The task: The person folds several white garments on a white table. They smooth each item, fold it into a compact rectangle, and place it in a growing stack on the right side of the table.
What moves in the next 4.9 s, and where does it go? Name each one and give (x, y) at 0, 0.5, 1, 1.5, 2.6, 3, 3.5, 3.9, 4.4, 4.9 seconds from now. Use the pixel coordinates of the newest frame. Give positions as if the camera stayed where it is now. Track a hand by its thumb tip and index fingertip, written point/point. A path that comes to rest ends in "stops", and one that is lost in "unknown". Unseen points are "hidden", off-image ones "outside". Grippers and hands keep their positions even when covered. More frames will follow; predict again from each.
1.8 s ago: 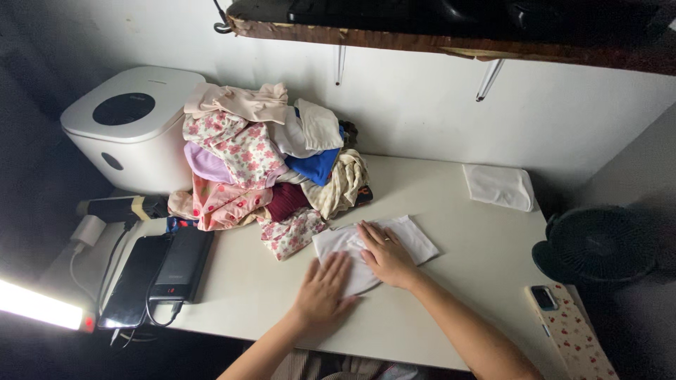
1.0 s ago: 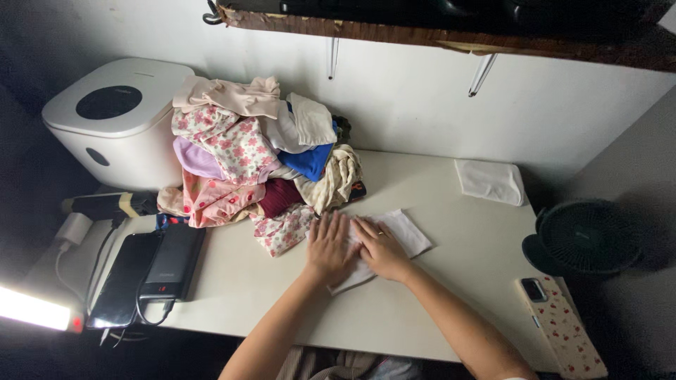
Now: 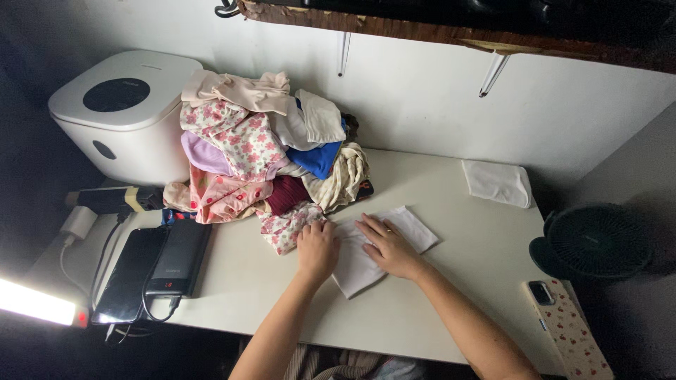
small white garment: (372, 249) (374, 247) (364, 239) (365, 242) (370, 243) (366, 241) (370, 241) (361, 240) stops
left hand: (338, 241)/(332, 226) (328, 231)/(324, 220) (325, 219)/(335, 214) (355, 252)/(331, 224) (359, 252)/(354, 225) (397, 273)/(400, 247) (362, 233)/(348, 206) (359, 239)/(344, 210) (361, 239)/(343, 212) (378, 257)/(379, 229)
right hand: (365, 247)/(358, 223) (342, 313)/(346, 246) (388, 227)/(370, 230) (372, 241)/(369, 234) (379, 226)/(377, 206) (380, 226)/(379, 207) (380, 227)/(378, 207) (361, 245)/(358, 221) (368, 239)/(364, 220) (381, 234)/(373, 216)

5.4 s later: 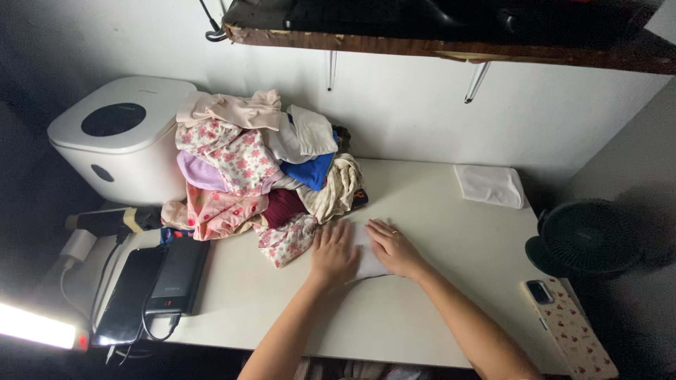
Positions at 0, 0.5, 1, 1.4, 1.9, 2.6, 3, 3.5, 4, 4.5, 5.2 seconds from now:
small white garment: (364, 250) (360, 251) (358, 245) (362, 247) (364, 247) (498, 159) (492, 177) (495, 178) (511, 191) stops
white baby pants: (284, 141) (284, 141) (284, 141) (284, 141) (284, 141) (284, 141) (284, 141) (284, 141) (284, 141) (288, 134) (414, 186)
left hand: (359, 247)/(347, 222) (351, 249)/(330, 236) (351, 247)/(334, 238) (352, 249)/(333, 234) (354, 249)/(333, 231) (354, 255)/(336, 231) (354, 253)/(337, 231) (351, 252)/(334, 228) (351, 254)/(334, 233) stops
right hand: (373, 244)/(367, 225) (386, 242)/(395, 236) (371, 247)/(383, 221) (374, 240)/(387, 224) (373, 253)/(379, 225) (501, 163)/(503, 160) (487, 181)/(501, 177) (470, 170)/(491, 156) (298, 169)/(303, 159) (298, 109)/(299, 117) (398, 116)/(406, 131)

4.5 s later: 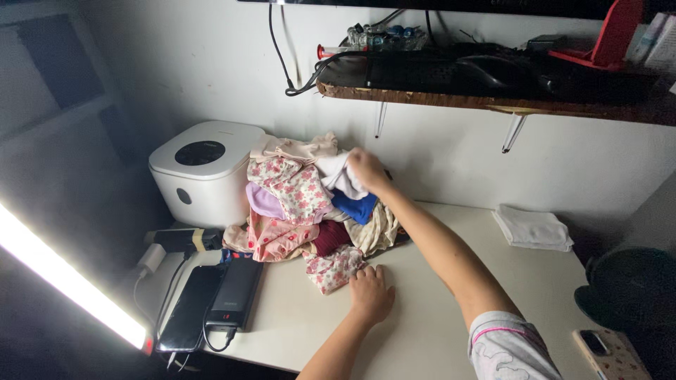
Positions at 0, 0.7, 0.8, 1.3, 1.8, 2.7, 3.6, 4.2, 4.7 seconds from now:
white baby pants: (341, 174) (460, 220) (474, 231) (442, 233) (451, 254) (445, 301) (418, 262) (402, 312) (401, 313)
left hand: (393, 291)/(377, 270) (392, 291)/(378, 270) (392, 289)/(379, 269) (423, 280)/(408, 259) (394, 272)/(395, 275) (419, 252)/(421, 238) (349, 286)/(357, 278) (367, 309)/(368, 292) (371, 322)/(370, 300)
right hand: (350, 154)/(350, 161) (444, 160)/(451, 173) (453, 170)/(462, 182) (464, 182)/(464, 194) (514, 203)/(519, 216) (450, 284)/(425, 264) (521, 283)/(518, 273) (428, 272)/(434, 261) (439, 243)/(439, 234)

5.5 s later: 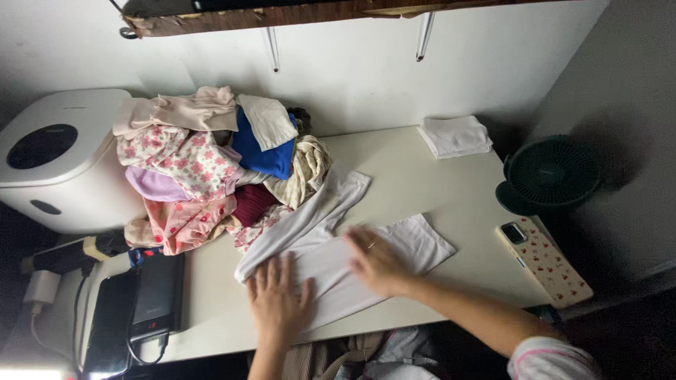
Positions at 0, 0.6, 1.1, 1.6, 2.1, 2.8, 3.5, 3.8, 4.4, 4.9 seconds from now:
white baby pants: (330, 253) (331, 250) (315, 247) (318, 254) (327, 244) (329, 250) stops
left hand: (308, 279)/(285, 250) (334, 264)/(305, 238) (366, 273)/(346, 242) (291, 281)/(262, 259) (289, 287)/(265, 256) (284, 288)/(264, 264) (279, 300)/(262, 316) (279, 307)/(263, 317) (286, 297)/(264, 281) (331, 286)/(311, 259)
right hand: (351, 262)/(350, 230) (394, 227)/(394, 203) (394, 228)/(393, 204) (388, 227)/(390, 200) (282, 298)/(273, 262) (416, 226)/(415, 211) (416, 225)/(422, 220) (425, 235)/(431, 226) (435, 239)/(434, 224) (441, 246)/(440, 236)

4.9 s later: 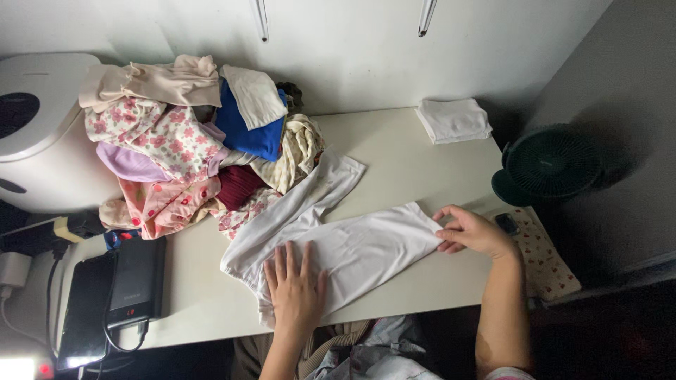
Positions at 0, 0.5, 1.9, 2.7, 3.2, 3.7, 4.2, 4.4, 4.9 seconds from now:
white baby pants: (321, 234) (321, 235) (318, 230) (319, 234) (324, 236) (339, 247) (341, 244) (346, 242) (352, 226)
left hand: (325, 271)/(304, 243) (347, 284)/(308, 239) (343, 288)/(307, 242) (376, 264)/(359, 230) (328, 264)/(300, 234) (352, 282)/(324, 244) (355, 295)/(331, 254) (355, 292)/(334, 250) (330, 234)/(303, 206)
right hand: (437, 232)/(436, 222) (427, 221)/(437, 194) (322, 279)/(312, 245) (380, 239)/(375, 212) (388, 243)/(382, 215) (379, 222)/(379, 194) (334, 177)/(334, 154) (349, 171)/(351, 150) (359, 164)/(371, 135)

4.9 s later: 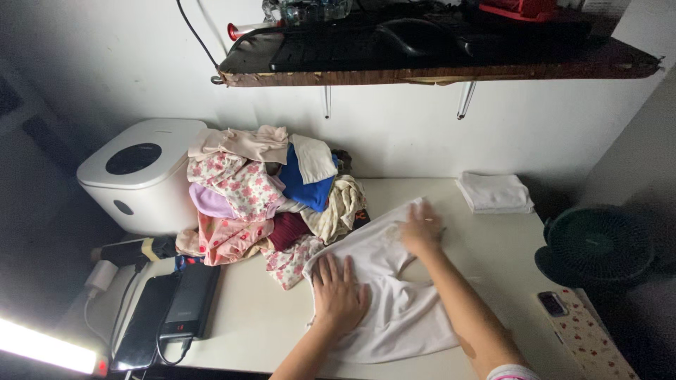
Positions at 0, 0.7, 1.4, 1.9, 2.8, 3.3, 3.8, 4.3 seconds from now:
white baby pants: (388, 283) (390, 294) (389, 292) (386, 292) stops
left hand: (364, 286)/(343, 255) (375, 305)/(352, 268) (374, 308)/(349, 271) (355, 301)/(332, 285) (337, 286)/(319, 258) (425, 260)/(408, 231) (351, 285)/(325, 253) (354, 294)/(326, 251)
right hand: (400, 225)/(413, 200) (392, 235)/(390, 217) (369, 253)/(360, 236) (396, 229)/(395, 212) (396, 232)/(394, 215) (397, 235)/(395, 214) (397, 234)/(394, 216) (337, 292)/(326, 267)

